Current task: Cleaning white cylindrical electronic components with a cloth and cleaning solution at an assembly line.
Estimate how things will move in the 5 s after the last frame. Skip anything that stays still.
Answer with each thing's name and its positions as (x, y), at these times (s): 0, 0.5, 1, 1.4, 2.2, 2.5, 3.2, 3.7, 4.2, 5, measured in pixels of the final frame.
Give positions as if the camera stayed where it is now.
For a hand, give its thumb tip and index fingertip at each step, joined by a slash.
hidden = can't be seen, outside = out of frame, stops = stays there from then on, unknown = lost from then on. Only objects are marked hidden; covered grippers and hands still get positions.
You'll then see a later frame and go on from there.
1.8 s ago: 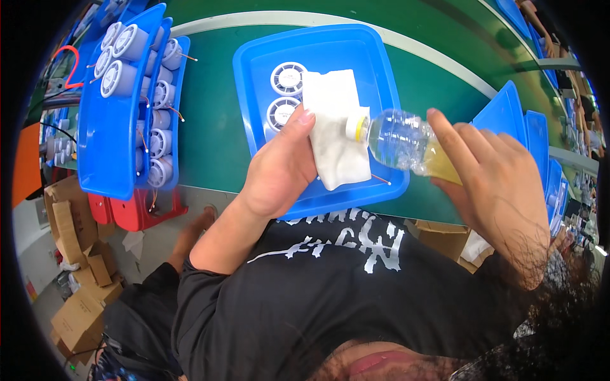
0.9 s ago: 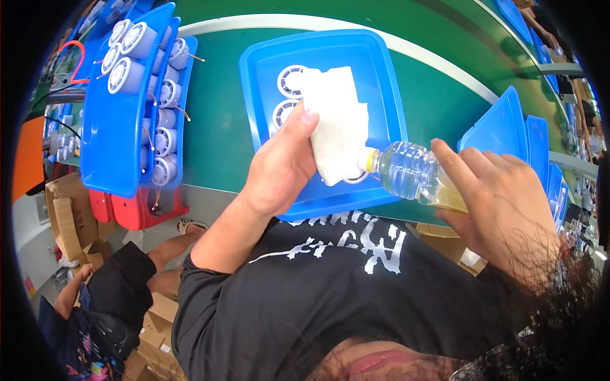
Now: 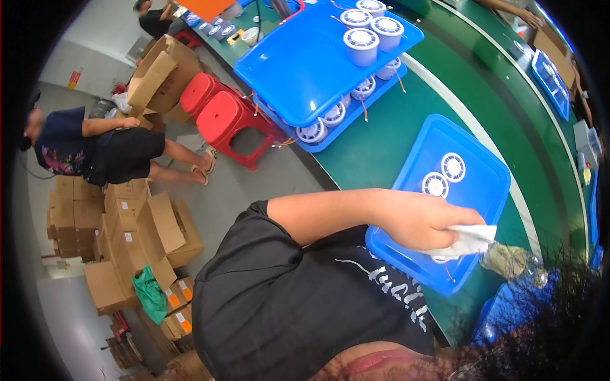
white cleaning cloth: (465, 240) (447, 257) (439, 267) (476, 270) (458, 240) (457, 260) (504, 273) (471, 275) (474, 289) (477, 285)
white cylindrical component with wire: (361, 47) (361, 47) (352, 38) (453, 240) (442, 234) (438, 243) (458, 236) (464, 244) (463, 256) (467, 253)
left hand: (451, 239)/(478, 229) (431, 158)/(439, 136) (363, 52)/(345, 20) (425, 242)/(459, 235) (442, 250)/(460, 208) (436, 262)/(458, 225) (440, 256)/(467, 202) (447, 255)/(475, 213) (442, 274)/(476, 222) (445, 267)/(476, 219)
right hand: (530, 320)/(550, 304) (459, 268)/(452, 248) (454, 265)/(446, 252) (472, 260)/(463, 249) (446, 255)/(461, 229) (434, 267)/(465, 234) (499, 273)/(498, 254) (477, 267)/(468, 256) (473, 278)/(471, 268) (467, 274)/(471, 267)

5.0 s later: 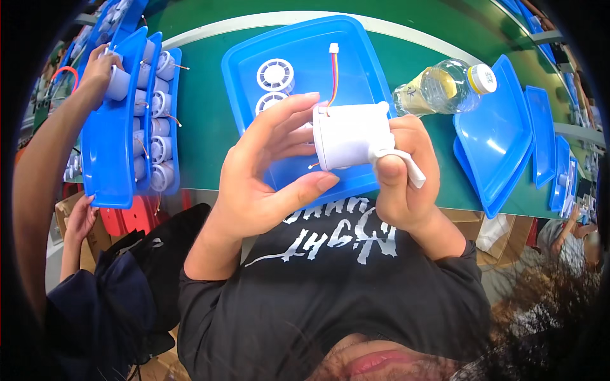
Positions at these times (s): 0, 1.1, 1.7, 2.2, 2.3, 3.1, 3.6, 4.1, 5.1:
white cleaning cloth: (398, 158) (367, 142) (310, 85) (371, 132) (374, 133) (380, 139) (387, 141) (378, 157) (320, 165)
white cylindrical component with wire: (350, 136) (319, 128) (302, 132) (308, 131) (311, 131) (318, 126) (329, 132) (329, 104) (318, 100)
white cylindrical component with wire: (116, 84) (116, 84) (116, 84) (116, 84) (116, 84) (116, 84) (116, 84) (116, 84) (84, 144)
left hand: (331, 178)/(313, 97) (306, 163)/(291, 103) (295, 165)/(253, 94) (288, 161)/(250, 102) (292, 161)/(255, 100) (301, 157)/(254, 85) (306, 161)/(264, 97) (334, 121)/(335, 84) (117, 112)/(91, 121)
right hand: (368, 160)/(372, 145) (391, 130)/(366, 117) (335, 138)/(325, 102) (376, 131)/(366, 122) (378, 135)/(372, 124) (400, 139)/(388, 127) (395, 144)/(381, 133) (386, 150)/(390, 139) (330, 170)/(327, 166)

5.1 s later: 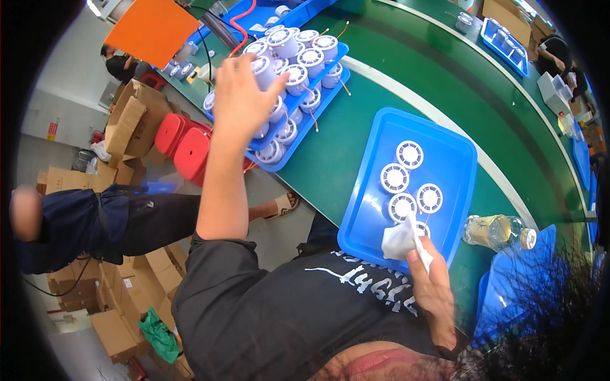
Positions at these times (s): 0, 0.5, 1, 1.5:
white cleaning cloth: (405, 242) (395, 242) (431, 236) (450, 238)
white cylindrical component with wire: (262, 72) (288, 91) (402, 204) (417, 222)
left hand: (289, 75)/(260, 57) (287, 119)/(279, 71) (389, 222)/(402, 182) (404, 239)/(418, 194)
right hand: (412, 250)/(406, 245) (409, 254)/(402, 242) (438, 247)/(433, 223) (435, 256)/(441, 226)

